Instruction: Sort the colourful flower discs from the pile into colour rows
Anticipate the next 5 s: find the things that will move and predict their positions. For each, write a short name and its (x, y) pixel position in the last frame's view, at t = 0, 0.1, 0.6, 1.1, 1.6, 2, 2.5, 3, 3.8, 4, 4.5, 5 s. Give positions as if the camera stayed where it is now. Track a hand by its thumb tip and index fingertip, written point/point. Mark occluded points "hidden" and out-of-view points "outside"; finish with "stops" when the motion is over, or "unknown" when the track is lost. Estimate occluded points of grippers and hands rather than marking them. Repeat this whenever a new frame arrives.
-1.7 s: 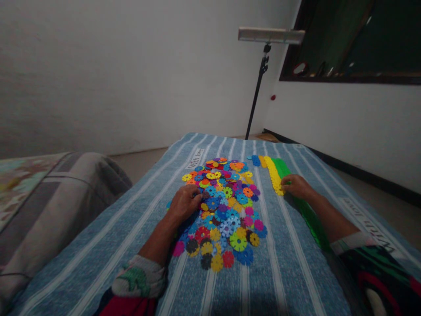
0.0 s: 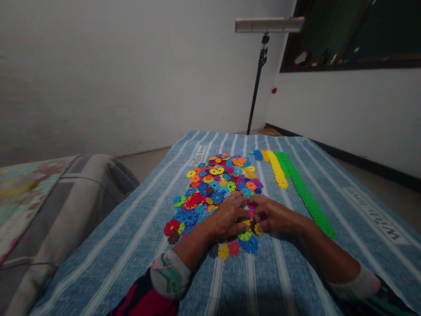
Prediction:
golden yellow flower disc: hidden hidden (255, 222) (254, 212) (270, 158) (264, 156) stops
golden yellow flower disc: hidden hidden hidden hidden hidden hidden hidden hidden hidden hidden (247, 217) (246, 204)
left hand: (250, 232)/(254, 223) (250, 232)/(253, 223) (246, 224)/(242, 222) (239, 203)/(235, 210) (227, 192)/(228, 200) (225, 194)/(227, 200) (224, 194)/(226, 200) (223, 194)/(226, 198) (234, 202)/(236, 204) (242, 212)/(244, 210) (247, 222)/(250, 217) (241, 205)/(243, 209)

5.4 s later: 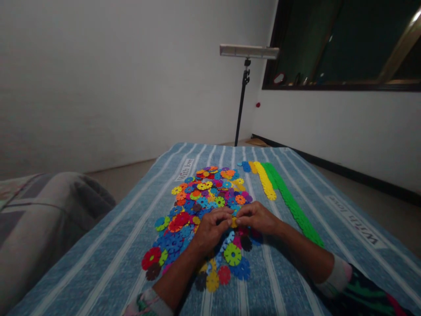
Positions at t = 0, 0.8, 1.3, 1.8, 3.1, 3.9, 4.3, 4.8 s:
golden yellow flower disc: (234, 222) (259, 172) (255, 169) (255, 171) stops
left hand: (231, 220)/(234, 226) (224, 232)/(227, 229) (220, 235)/(225, 229) (219, 235)/(224, 228) (223, 226)/(225, 229) (226, 236)/(226, 226) (228, 235)/(228, 227) (226, 231)/(226, 229)
right hand: (235, 224)/(236, 229) (259, 173)/(259, 176) (257, 171)/(256, 172) (258, 172)/(256, 171) (246, 207)/(247, 216) (244, 215)/(242, 222) stops

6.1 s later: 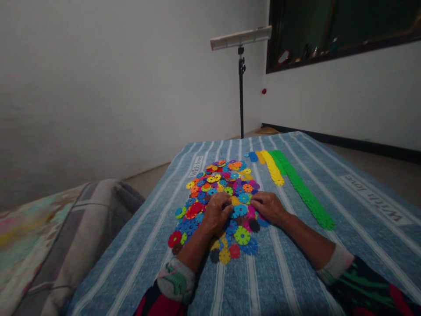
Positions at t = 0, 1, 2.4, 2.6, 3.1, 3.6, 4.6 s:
blue flower disc: hidden hidden hidden hidden (239, 204) (243, 205) (250, 172)
left hand: (231, 208)/(232, 208) (231, 226)/(224, 226) (254, 258)/(254, 236) (255, 263)/(256, 238) (239, 212)/(239, 212) (237, 202)/(238, 202) (226, 201)/(229, 202)
right hand: (252, 202)/(252, 208) (252, 201)/(250, 206) (253, 197)/(255, 198) (252, 198)/(255, 199) (251, 198)/(254, 199) (247, 203)/(249, 204) (253, 173)/(252, 174)

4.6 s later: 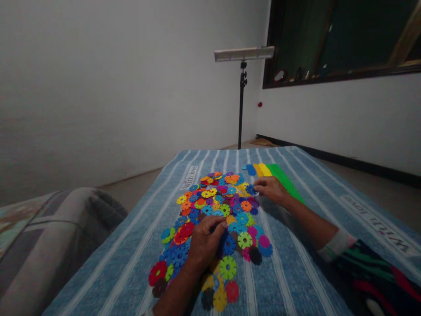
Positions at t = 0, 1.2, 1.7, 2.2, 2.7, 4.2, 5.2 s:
blue flower disc: (251, 189) (253, 173) (249, 174) (251, 175) stops
left hand: (225, 223)/(228, 224) (222, 225)/(223, 233) (223, 228)/(225, 233) (222, 226)/(224, 232) (222, 226)/(224, 232) (226, 232)/(229, 233) (221, 230)/(224, 232)
right hand: (254, 189)/(253, 191) (257, 168)/(254, 169) (249, 174)/(249, 176) unknown

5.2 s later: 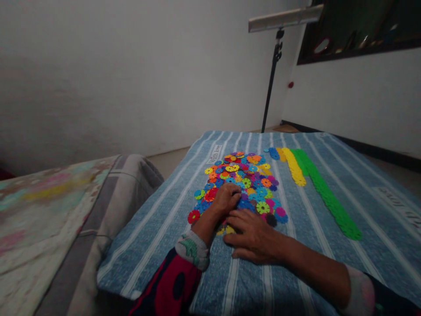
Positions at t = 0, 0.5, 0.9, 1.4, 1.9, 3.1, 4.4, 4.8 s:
golden yellow flower disc: hidden hidden hidden hidden hidden hidden (246, 192) (254, 186)
left hand: (239, 195)/(242, 197) (229, 186)/(233, 187) (226, 185)/(230, 189) (224, 228)/(218, 198) (230, 203)/(228, 187) (232, 189)/(234, 189) (246, 192)/(247, 195) (250, 199)/(250, 193)
right hand: (233, 258)/(228, 243) (232, 208)/(231, 205) (235, 181)/(234, 183) (257, 186)/(253, 183) (258, 187)/(255, 187) (254, 193)/(253, 195) (249, 192)/(246, 197) (257, 186)/(254, 189)

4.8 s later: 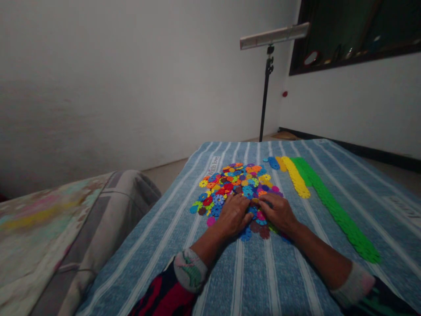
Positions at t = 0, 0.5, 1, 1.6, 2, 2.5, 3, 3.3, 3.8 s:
left hand: (253, 216)/(253, 209) (237, 203)/(239, 206) (240, 204)/(241, 199) (240, 205)/(241, 199) (240, 203)/(242, 204) (237, 201)/(239, 205) (236, 199)/(240, 197) (234, 197)/(239, 195) (231, 198)/(236, 195)

